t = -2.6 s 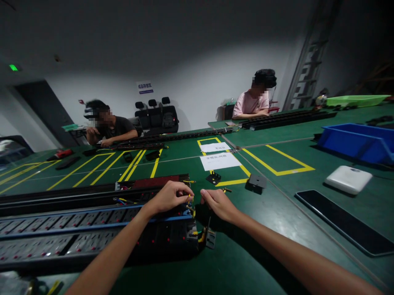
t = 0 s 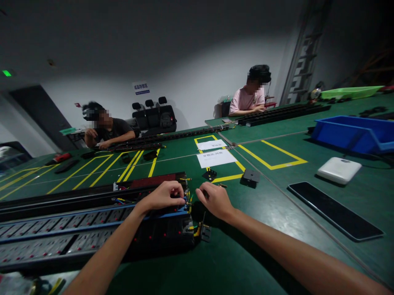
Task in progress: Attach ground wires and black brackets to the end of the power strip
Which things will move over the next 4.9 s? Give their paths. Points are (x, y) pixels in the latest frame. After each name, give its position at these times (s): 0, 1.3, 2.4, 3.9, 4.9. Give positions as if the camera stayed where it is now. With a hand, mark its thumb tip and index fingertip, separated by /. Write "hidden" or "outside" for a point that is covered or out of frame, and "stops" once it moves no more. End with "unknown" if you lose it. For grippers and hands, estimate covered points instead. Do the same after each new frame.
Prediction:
yellow-green ground wire: (189, 200) (190, 199) (190, 198) (195, 200) (196, 205)
right hand: (198, 189)/(201, 196) (198, 194)/(204, 201) (194, 193)/(194, 200) (189, 200)/(194, 199) (190, 208)/(195, 202)

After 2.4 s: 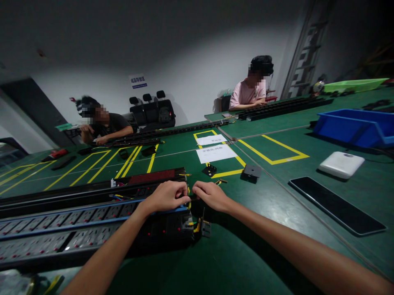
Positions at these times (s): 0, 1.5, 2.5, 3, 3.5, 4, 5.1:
yellow-green ground wire: (190, 193) (194, 195) (195, 201) (196, 202) (196, 196) stops
right hand: (193, 189)/(194, 195) (188, 196)/(193, 195) (189, 204)/(195, 198) (189, 204)/(196, 198) (189, 200)/(197, 196) (188, 199)/(197, 197) (188, 203)/(193, 199)

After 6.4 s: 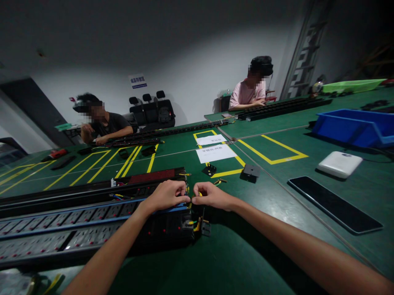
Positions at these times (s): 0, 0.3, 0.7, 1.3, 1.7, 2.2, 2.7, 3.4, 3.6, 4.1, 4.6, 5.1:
right hand: (191, 203)/(197, 199) (192, 199)/(190, 193) (191, 200)/(193, 195) (190, 202)/(190, 197) (189, 204)/(193, 199) (190, 192)/(192, 191) (194, 195)/(189, 196) (197, 195)/(191, 200) (198, 194)/(192, 197) (201, 187)/(195, 187) stops

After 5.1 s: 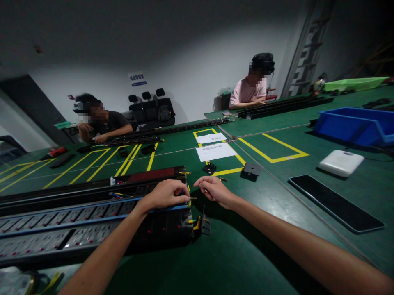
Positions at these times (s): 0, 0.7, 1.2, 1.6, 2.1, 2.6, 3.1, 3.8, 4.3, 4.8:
black metal bracket: (251, 170) (251, 170) (251, 170) (251, 170) (251, 170) (251, 170) (251, 169) (250, 167) (250, 158) (235, 162)
right hand: (200, 186)/(195, 187) (198, 186)/(195, 188) (198, 187)/(195, 189) (198, 187)/(194, 189) (198, 188)/(194, 189) (197, 189)/(192, 190) (243, 163)/(246, 150) (248, 172)/(250, 160) (249, 155)/(254, 159) (234, 168)/(239, 168)

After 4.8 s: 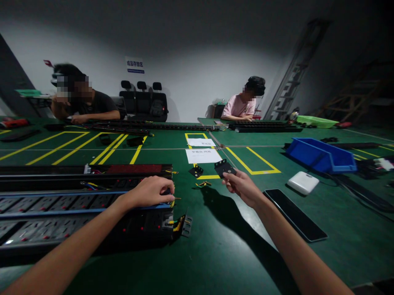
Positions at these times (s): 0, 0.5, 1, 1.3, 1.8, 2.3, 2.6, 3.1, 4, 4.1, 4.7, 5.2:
black metal bracket: (225, 169) (218, 177) (208, 190) (201, 198) (193, 202) (188, 202) (183, 205) (180, 207) (183, 203) (183, 203) (180, 204) (178, 205)
right hand: (221, 174)/(225, 175) (224, 183)/(214, 170) (212, 193)/(204, 185) (205, 199)/(198, 193) (202, 207)/(188, 192) (196, 208)/(186, 190) (190, 214)/(181, 195) (184, 214)/(177, 195) (191, 195)/(183, 187) (192, 192)/(184, 192) unknown

